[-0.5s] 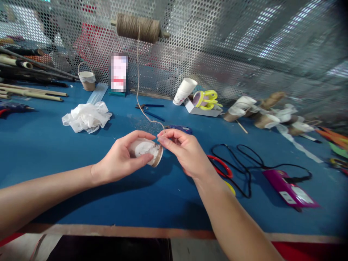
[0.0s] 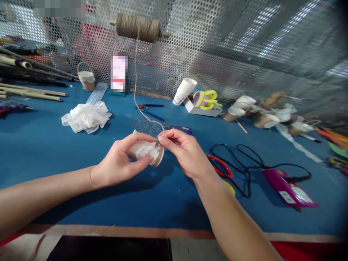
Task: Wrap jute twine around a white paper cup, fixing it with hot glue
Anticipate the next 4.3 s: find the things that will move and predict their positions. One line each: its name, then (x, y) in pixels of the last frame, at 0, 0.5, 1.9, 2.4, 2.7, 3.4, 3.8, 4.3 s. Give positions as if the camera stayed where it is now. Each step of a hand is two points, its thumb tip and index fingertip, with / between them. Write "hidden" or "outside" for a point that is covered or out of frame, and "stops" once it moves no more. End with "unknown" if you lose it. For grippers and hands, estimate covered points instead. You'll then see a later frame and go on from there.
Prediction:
white printed paper cup with twine rim: (148, 151) (147, 151) (144, 148) (145, 149) (146, 152) (147, 152) (144, 148) (142, 147)
blue hot glue gun: (184, 130) (184, 130) (184, 130) (184, 130) (184, 130) (184, 130) (184, 132) (208, 125)
jute twine strand: (135, 98) (135, 98) (134, 97) (135, 95) (131, 97) (129, 94) (134, 92) (130, 94)
left hand: (152, 158)/(155, 143) (151, 157)/(154, 143) (148, 151)/(157, 140) (149, 151)/(157, 140) (150, 153)/(158, 145) (149, 157)/(155, 149) (148, 146)/(152, 142) (146, 139)/(147, 137)
right hand: (157, 137)/(160, 141) (155, 138)/(162, 141) (149, 148)/(144, 137) (153, 143)/(144, 138) (163, 133)/(143, 136) (166, 131)/(148, 136) (189, 140)/(189, 139) (193, 135)/(195, 141)

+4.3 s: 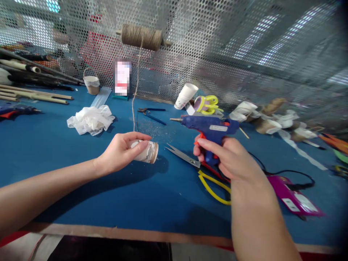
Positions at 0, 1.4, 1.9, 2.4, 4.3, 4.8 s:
white printed paper cup with twine rim: (144, 150) (140, 143) (141, 145) stops
blue hot glue gun: (209, 130) (192, 155) hidden hidden hidden (191, 162)
left hand: (148, 142)/(150, 140) (143, 140)/(146, 137) (144, 143)/(147, 139) (145, 144)/(147, 141) (146, 150)/(151, 145) (145, 141)/(146, 141)
right hand: (195, 139)/(196, 146) (185, 160)/(185, 165) unknown

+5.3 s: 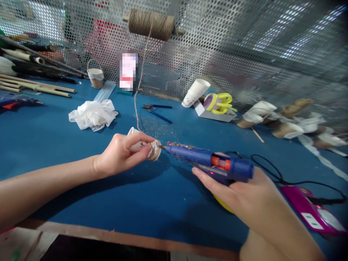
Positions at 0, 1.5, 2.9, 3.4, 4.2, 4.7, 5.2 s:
white printed paper cup with twine rim: (145, 145) (143, 145) (152, 163) (152, 163) (153, 164) (151, 160) (152, 159)
jute twine strand: (137, 92) (137, 93) (145, 96) (150, 97) (150, 98) (146, 97) (144, 96)
left hand: (149, 147)/(152, 143) (148, 139)/(148, 139) (154, 164)/(161, 154) (157, 159)/(160, 148) (154, 163)/(159, 153) (153, 160)/(158, 151) (154, 164)/(163, 157)

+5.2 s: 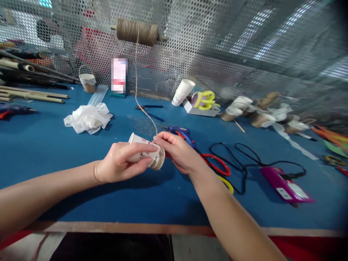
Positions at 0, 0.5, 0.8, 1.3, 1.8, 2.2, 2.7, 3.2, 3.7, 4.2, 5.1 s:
white printed paper cup with twine rim: (147, 152) (151, 147) (149, 149) (151, 148) (146, 148) (145, 149) (146, 151) (145, 152) (143, 146) (142, 145) (141, 141)
blue hot glue gun: (181, 133) (181, 133) (181, 133) (181, 133) (181, 133) (181, 133) (181, 133) (181, 133) (182, 132) (205, 128) (191, 146)
jute twine strand: (136, 98) (141, 97) (141, 98) (143, 97) (139, 98) (139, 98) (139, 97) (138, 100) (136, 97) (135, 94) (131, 95)
left hand: (149, 157)/(157, 150) (151, 157)/(156, 134) (155, 157)/(157, 138) (153, 162)/(159, 142) (154, 155)/(154, 138) (154, 155)/(153, 139) (155, 157)/(152, 142) (154, 157)/(151, 142) (151, 152)/(149, 131) (149, 149)/(149, 141) (147, 141)/(149, 139)
right hand: (151, 138)/(155, 143) (158, 132)/(163, 141) (157, 133)/(161, 142) (159, 133)/(163, 141) (156, 137)/(158, 145) (155, 138)/(157, 145) (148, 139)/(150, 142) (152, 133)/(154, 132) (185, 141)/(188, 140) (191, 140)/(188, 141) (181, 156)/(185, 163)

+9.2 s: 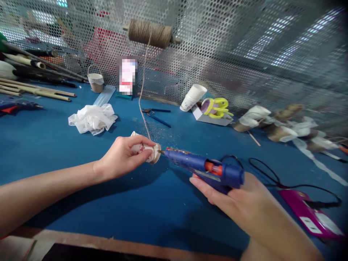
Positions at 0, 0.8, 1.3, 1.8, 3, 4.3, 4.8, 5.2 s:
white printed paper cup with twine rim: (146, 149) (145, 147) (146, 146) (147, 148) (146, 147) (146, 151) (149, 158) (150, 161)
blue hot glue gun: hidden hidden (205, 164) (205, 159) (204, 162) (190, 139) hidden hidden
jute twine strand: (140, 99) (139, 98) (141, 99) (144, 99) (143, 98) (142, 96) (149, 93) (150, 96)
left hand: (151, 152)/(154, 149) (152, 148)/(154, 146) (151, 151)/(154, 148) (150, 155)/(157, 151) (150, 152)/(154, 148) (152, 156)/(157, 154) (154, 158)/(157, 150) (155, 161)/(157, 155)

